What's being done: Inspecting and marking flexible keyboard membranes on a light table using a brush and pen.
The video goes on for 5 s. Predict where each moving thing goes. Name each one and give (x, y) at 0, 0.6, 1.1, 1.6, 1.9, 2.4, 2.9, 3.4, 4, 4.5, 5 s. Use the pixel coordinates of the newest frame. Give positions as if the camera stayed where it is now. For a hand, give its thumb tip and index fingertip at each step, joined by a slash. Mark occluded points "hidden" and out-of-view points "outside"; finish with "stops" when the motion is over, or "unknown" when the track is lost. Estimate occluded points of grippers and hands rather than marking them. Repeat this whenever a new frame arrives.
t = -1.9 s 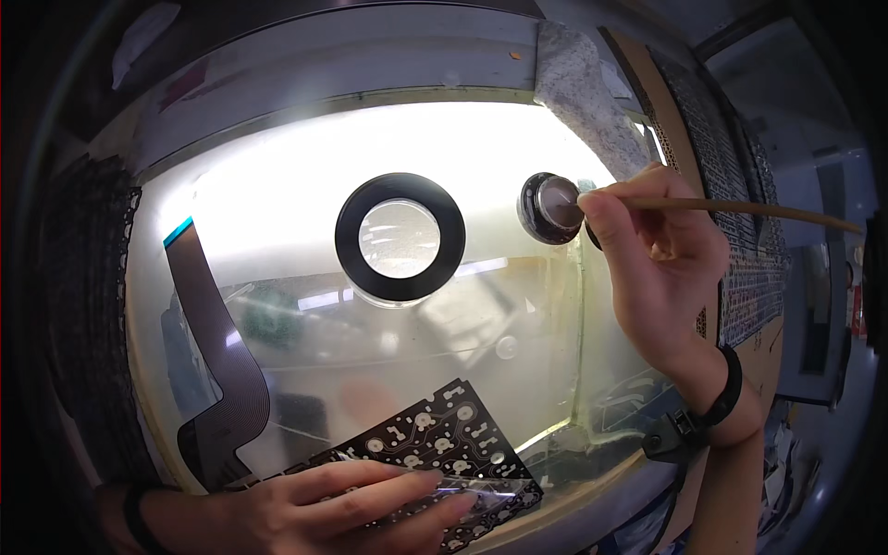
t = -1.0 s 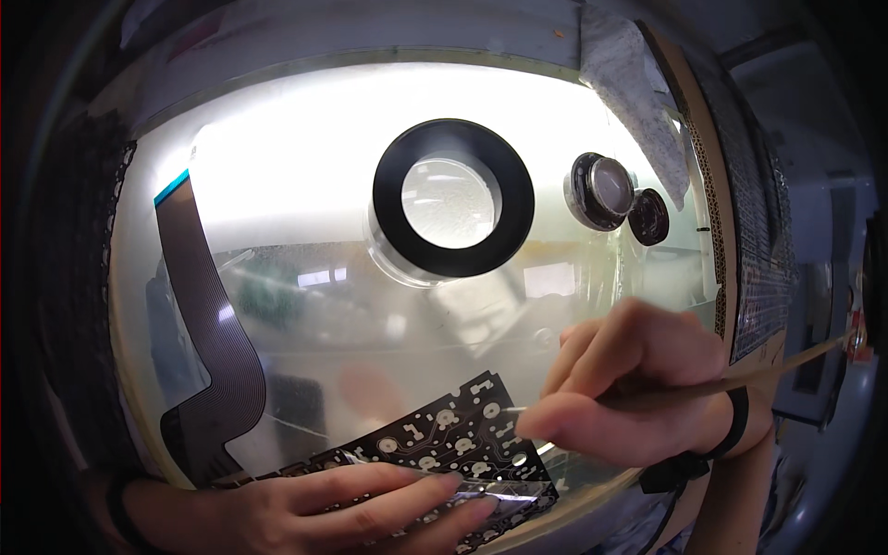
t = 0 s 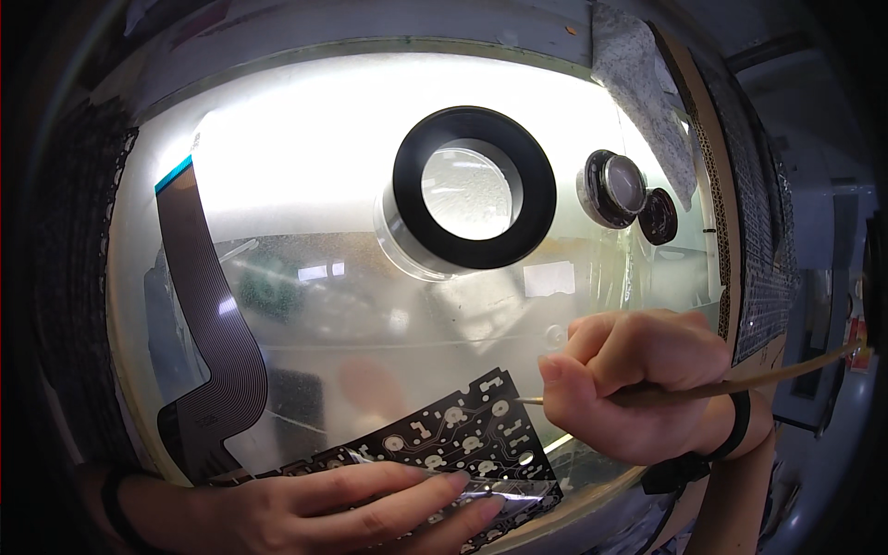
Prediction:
thin wooden-handled brush: (701, 391) (697, 394) (701, 395) (704, 396) (703, 396) (705, 393) (705, 343) (632, 389) (647, 404) (572, 367) (600, 331)
right hand: (540, 376)/(609, 398) (541, 382)/(602, 396) (544, 383)/(604, 400) (542, 386)/(606, 405) (541, 383)/(603, 404) (541, 383)/(602, 403) (644, 297)/(613, 293) (565, 350)/(575, 339) (548, 393)/(548, 371) (511, 290)/(523, 289) (526, 250)/(530, 257)

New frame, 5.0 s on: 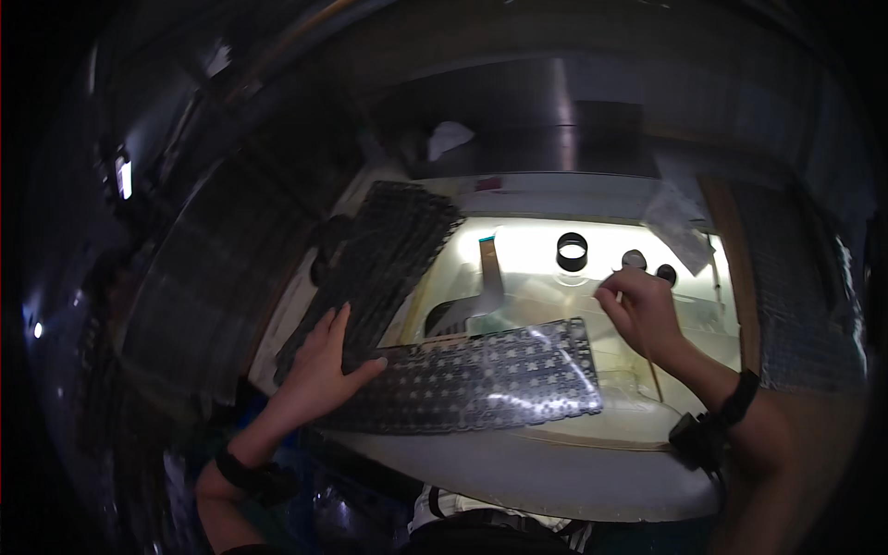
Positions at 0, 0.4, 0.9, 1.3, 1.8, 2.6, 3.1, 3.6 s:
thin wooden-handled brush: (644, 348) (652, 343) (624, 336) (795, 253) hidden hidden hidden hidden
black keyboard membrane with ribbon cable: (455, 382) (449, 376) (447, 371) (570, 218) (826, 294) (788, 355) stops
left hand: (381, 373)/(343, 310) (343, 416)/(303, 390) (299, 428)/(293, 396) (244, 299)/(241, 260) (755, 274)/(753, 246) (754, 333)/(738, 279) (749, 337)/(740, 279) (749, 334)/(742, 273)
right hand: (601, 296)/(604, 300) (607, 293)/(613, 296) (569, 317)/(583, 299) (734, 171)/(724, 175) unknown

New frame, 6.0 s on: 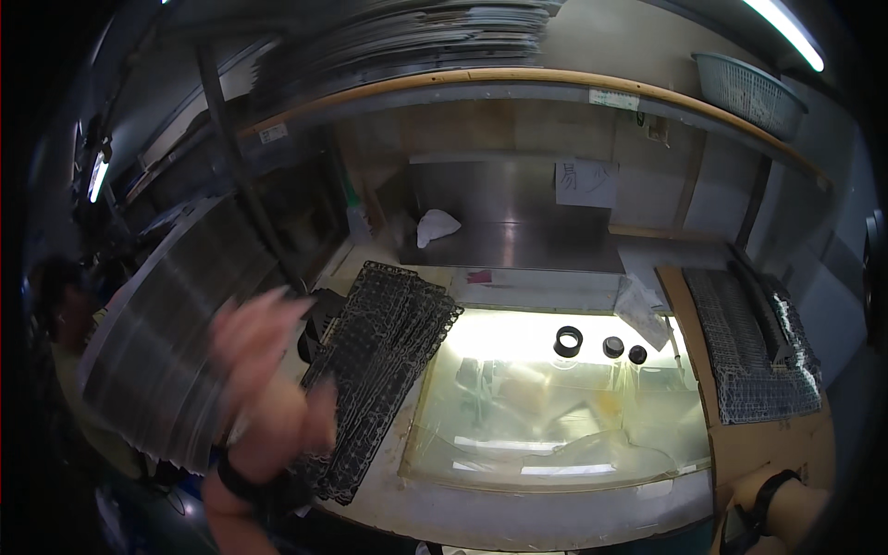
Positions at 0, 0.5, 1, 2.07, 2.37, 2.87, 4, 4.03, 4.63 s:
black keyboard membrane with ribbon cable: (354, 361) (330, 362) (404, 357) (443, 464) (445, 460) (460, 457) stops
white pen-shaped tool: (674, 347) (674, 347) (674, 347) (674, 347) (674, 347) (696, 320) (632, 410) (631, 409) (641, 420)
left hand: (301, 392)/(287, 348) (349, 295)/(336, 296) (411, 312)/(405, 310) (533, 425)/(532, 422) (530, 422)/(529, 419) (537, 419)/(544, 413) (519, 443)/(551, 417) (518, 444)/(550, 418) (521, 443)/(548, 425)

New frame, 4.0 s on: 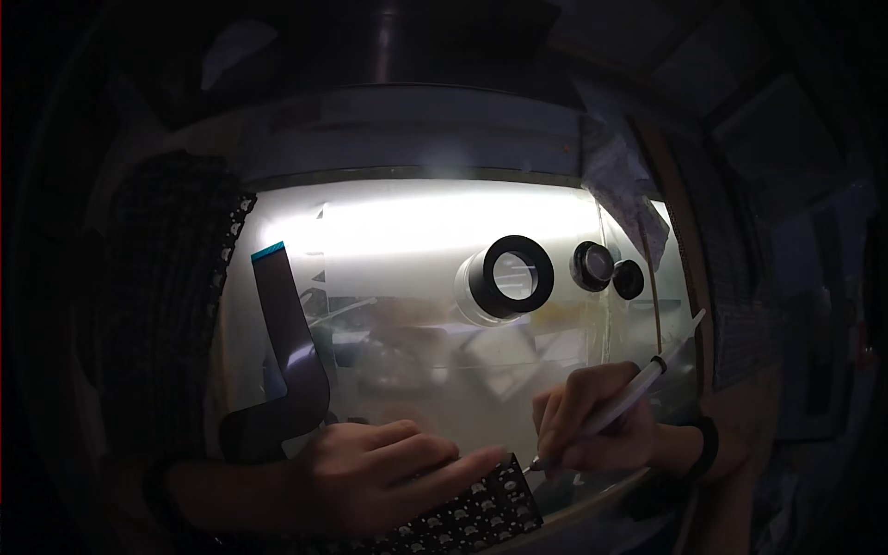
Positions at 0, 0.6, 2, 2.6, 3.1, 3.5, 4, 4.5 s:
white pen-shaped tool: (626, 394) (640, 413) (646, 427) stops
left hand: (439, 485)/(496, 451) (442, 475)/(490, 450) (444, 464)/(473, 431) stops
right hand: (552, 471)/(551, 453) (545, 456)/(547, 450) (528, 463)/(538, 446) stops

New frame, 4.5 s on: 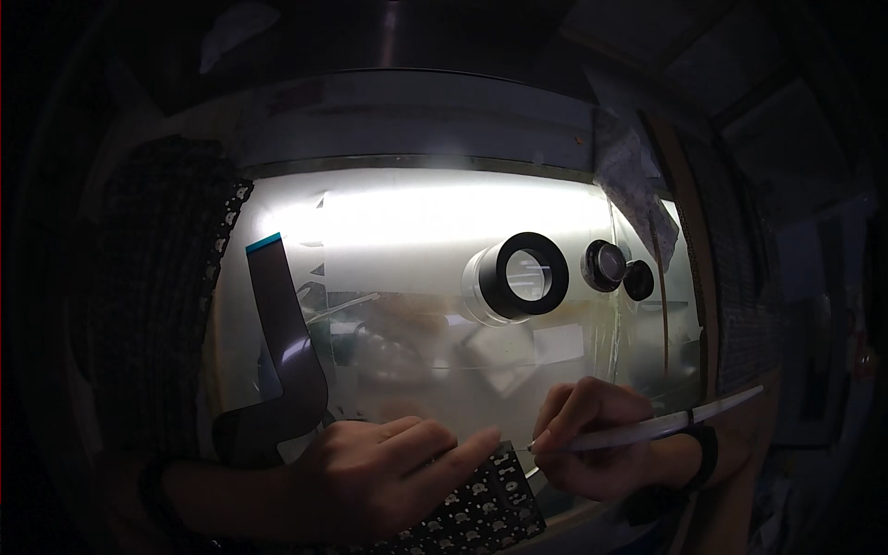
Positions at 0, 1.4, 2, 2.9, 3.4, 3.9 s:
white pen-shaped tool: (651, 427) (636, 474) (642, 391) (599, 490) stops
left hand: (442, 464)/(472, 430) (453, 481)/(484, 459) (469, 481)/(502, 463) (463, 479)/(495, 460) (470, 480)/(499, 456) (475, 478)/(505, 456)
right hand: (527, 464)/(542, 447) (543, 475)/(533, 466) (530, 461)/(538, 431) (522, 518)/(519, 498) (520, 513)/(520, 493) (520, 511)/(520, 491)

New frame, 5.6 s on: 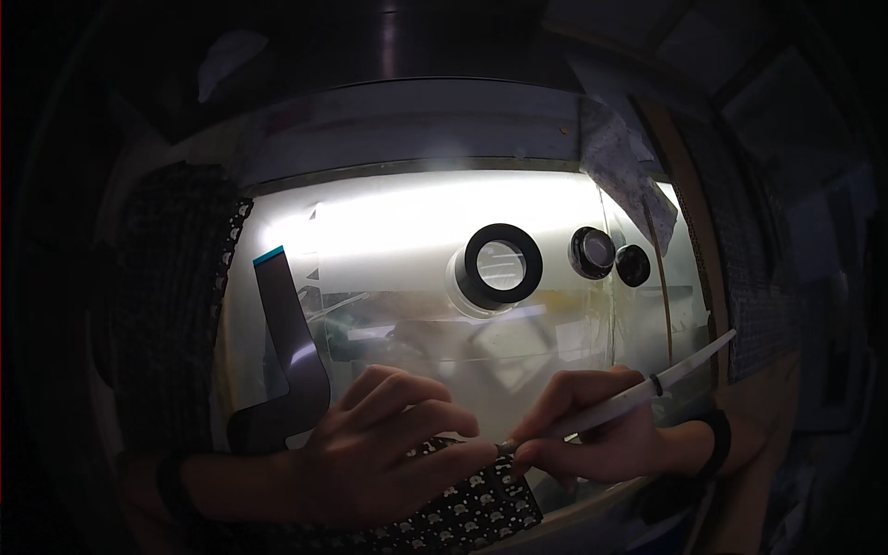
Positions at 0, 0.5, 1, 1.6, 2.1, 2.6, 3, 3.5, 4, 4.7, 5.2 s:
black keyboard membrane with ribbon cable: (358, 518) (358, 518) (358, 518) (358, 518) (358, 518) (358, 518) (358, 518) (358, 518) (358, 518) (358, 518) (347, 539)
white pen-shaped tool: (622, 404) (619, 407) (618, 410) (617, 415) (618, 414) (618, 414) (626, 413) (696, 263) (670, 254) (689, 254) (689, 254)
left hand: (464, 472)/(487, 450) (463, 461)/(468, 449) (455, 449)/(464, 440) (452, 449)/(459, 430) (453, 450)/(458, 429) (449, 447)/(453, 431) (450, 445)/(451, 429) (449, 440)/(451, 426) (454, 441)/(454, 428) (463, 464)/(461, 455) (452, 507)/(462, 521)
right hand: (520, 462)/(521, 440) (514, 463)/(517, 444) (508, 454)/(515, 438) (508, 457)/(514, 442) (507, 458)/(514, 443) (504, 457)/(512, 442) (510, 444)/(517, 432) (672, 222)/(666, 184) (681, 224)/(664, 196) (494, 444)/(501, 438) (497, 459)/(496, 460)

